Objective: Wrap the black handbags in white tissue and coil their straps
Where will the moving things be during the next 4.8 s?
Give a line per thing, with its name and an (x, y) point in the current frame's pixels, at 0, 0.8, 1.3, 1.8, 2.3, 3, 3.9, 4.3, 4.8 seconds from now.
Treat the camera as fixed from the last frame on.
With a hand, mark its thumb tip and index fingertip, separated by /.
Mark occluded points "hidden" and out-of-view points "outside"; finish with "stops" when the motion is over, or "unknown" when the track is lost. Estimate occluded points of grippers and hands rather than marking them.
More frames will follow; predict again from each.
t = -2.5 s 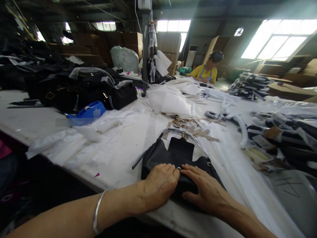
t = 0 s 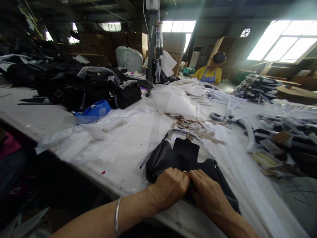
left hand: (184, 180)/(185, 181) (178, 206)/(184, 199) (150, 176)/(156, 175) (154, 165)/(167, 149) (157, 163)/(160, 165) (160, 175)/(165, 162) (174, 189)/(178, 165) (187, 181)/(188, 160) (186, 186)/(188, 162)
right hand: (198, 187)/(188, 182) (198, 188)/(182, 170) (196, 187)/(180, 170) (196, 186)/(180, 171) (186, 187)/(177, 171) (184, 191)/(174, 171) (185, 184)/(180, 166) (188, 184)/(184, 168) (187, 181)/(185, 163)

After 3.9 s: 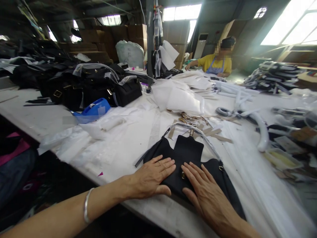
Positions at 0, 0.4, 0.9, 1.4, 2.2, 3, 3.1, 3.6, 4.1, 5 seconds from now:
left hand: (173, 194)/(177, 167) (187, 185)/(189, 161) (187, 191)/(189, 163) (183, 173)/(184, 173) (182, 171)/(181, 174) (182, 171)/(182, 174) (182, 171)/(182, 174) (182, 175)/(185, 176) (185, 172)/(186, 173) (181, 162)/(183, 166)
right hand: (185, 188)/(181, 168) (189, 189)/(184, 170) (188, 184)/(186, 165) (191, 173)/(186, 174) (191, 176)/(187, 178) (190, 173)/(191, 182) (191, 173)/(191, 181) (191, 172)/(189, 176) (191, 170)/(188, 173) (194, 171)/(190, 172)

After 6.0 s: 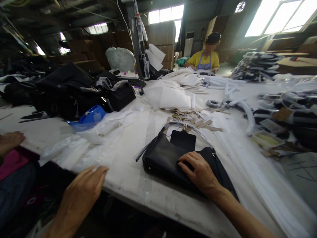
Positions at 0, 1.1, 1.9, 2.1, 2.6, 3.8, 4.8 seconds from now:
black leather handbag: (183, 165) (184, 163) (184, 164) (182, 161) (181, 160) (182, 152) (182, 148)
left hand: (100, 177)/(107, 171) (113, 169)/(119, 164) (159, 160)/(165, 157) (188, 172)/(187, 154) (190, 177)/(184, 154) (197, 169)/(190, 153) (184, 154)/(188, 152)
right hand: (180, 163)/(179, 163) (181, 163)/(180, 161) (181, 162)/(180, 162) (181, 162)/(181, 162) (181, 161)/(180, 162) (195, 125)/(195, 121) (200, 126)/(197, 127)

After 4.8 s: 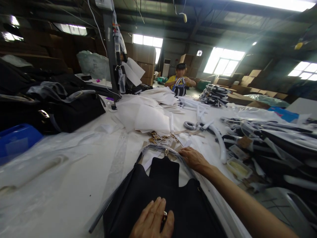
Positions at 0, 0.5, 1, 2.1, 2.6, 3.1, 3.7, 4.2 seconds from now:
black leather handbag: (161, 205) (161, 201) (162, 199) (166, 216) stops
brown cardboard strip: hidden (177, 139) (180, 134) hidden hidden outside hidden hidden
left hand: (165, 220)/(171, 212) (165, 214)/(170, 210) (165, 212)/(169, 210) (159, 210)/(164, 206) (163, 212)/(166, 211) (163, 213)/(166, 215) (163, 217)/(168, 218) (163, 218)/(168, 218)
right hand: (181, 156)/(177, 156) (182, 145)/(184, 144) (184, 140)/(185, 144) (229, 214)/(223, 210) (234, 171)/(231, 164) unknown

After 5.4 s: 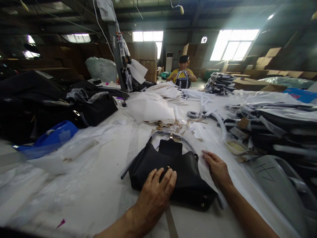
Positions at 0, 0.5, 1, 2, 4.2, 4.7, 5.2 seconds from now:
black leather handbag: (171, 173) (171, 173) (167, 163) (160, 152) (154, 157) (161, 167) (178, 171)
small white tissue sheet: (204, 165) (203, 178) (212, 161) hidden hidden hidden (177, 133)
left hand: (170, 190)/(176, 174) (174, 188)/(183, 177) (153, 175)/(161, 155) (148, 159)/(145, 147) (139, 163)/(135, 156) (142, 168)/(141, 161) (151, 181)/(153, 171)
right hand: (203, 154)/(201, 152) (203, 155)/(200, 154) (197, 159)/(201, 148) (171, 191)/(164, 182) unknown

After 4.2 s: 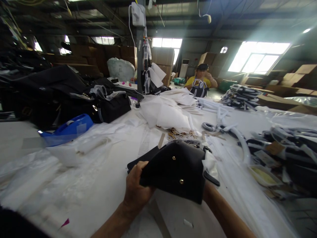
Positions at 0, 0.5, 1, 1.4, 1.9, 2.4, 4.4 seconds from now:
black leather handbag: (171, 171) (179, 186) (201, 196) (205, 201) (199, 204) (171, 175) (184, 200)
small white tissue sheet: hidden hidden (197, 147) (173, 169) (165, 187) hidden (193, 209)
left hand: (154, 174)/(150, 165) (156, 181)/(157, 173) (165, 198)/(171, 189) (170, 210)/(173, 193) (168, 214)/(176, 193) (150, 178)/(153, 171) (182, 223)/(190, 219)

